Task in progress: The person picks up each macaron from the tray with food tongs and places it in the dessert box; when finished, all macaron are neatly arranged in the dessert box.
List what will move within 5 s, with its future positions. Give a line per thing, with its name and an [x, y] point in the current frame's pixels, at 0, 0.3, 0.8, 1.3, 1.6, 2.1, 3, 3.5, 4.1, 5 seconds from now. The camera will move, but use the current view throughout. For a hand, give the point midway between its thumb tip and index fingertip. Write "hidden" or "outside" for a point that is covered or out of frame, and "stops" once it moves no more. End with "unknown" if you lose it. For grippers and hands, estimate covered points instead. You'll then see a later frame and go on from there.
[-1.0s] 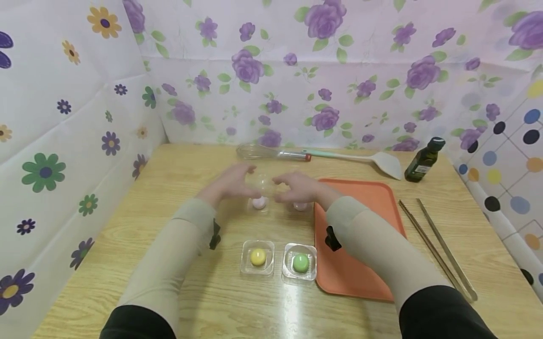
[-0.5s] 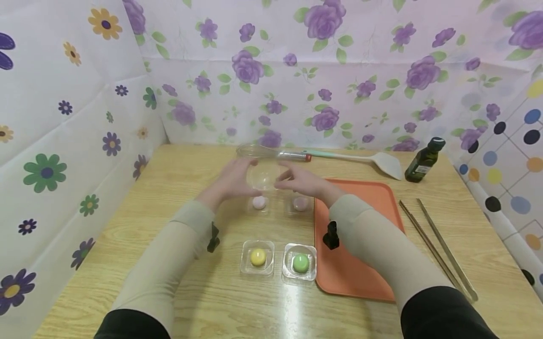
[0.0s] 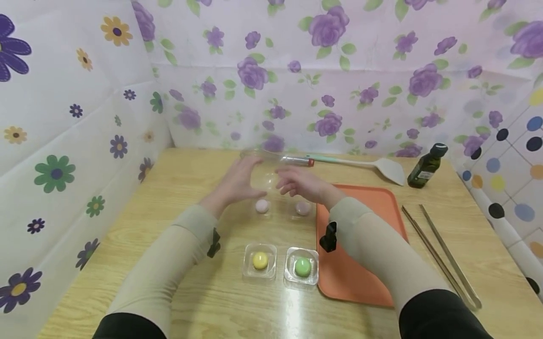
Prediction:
clear plastic dessert box lid: [266, 179] [266, 176] [267, 177] [268, 180] [267, 182] [266, 184] [265, 195] [263, 199] [261, 202] [261, 204]
left hand: [261, 176] [263, 175] [266, 177] [266, 178] [265, 181] [266, 182] [263, 193] [259, 199] [258, 203] [256, 205]
right hand: [274, 172] [276, 169] [276, 168] [274, 172] [274, 174] [273, 182] [267, 194] [264, 199] stops

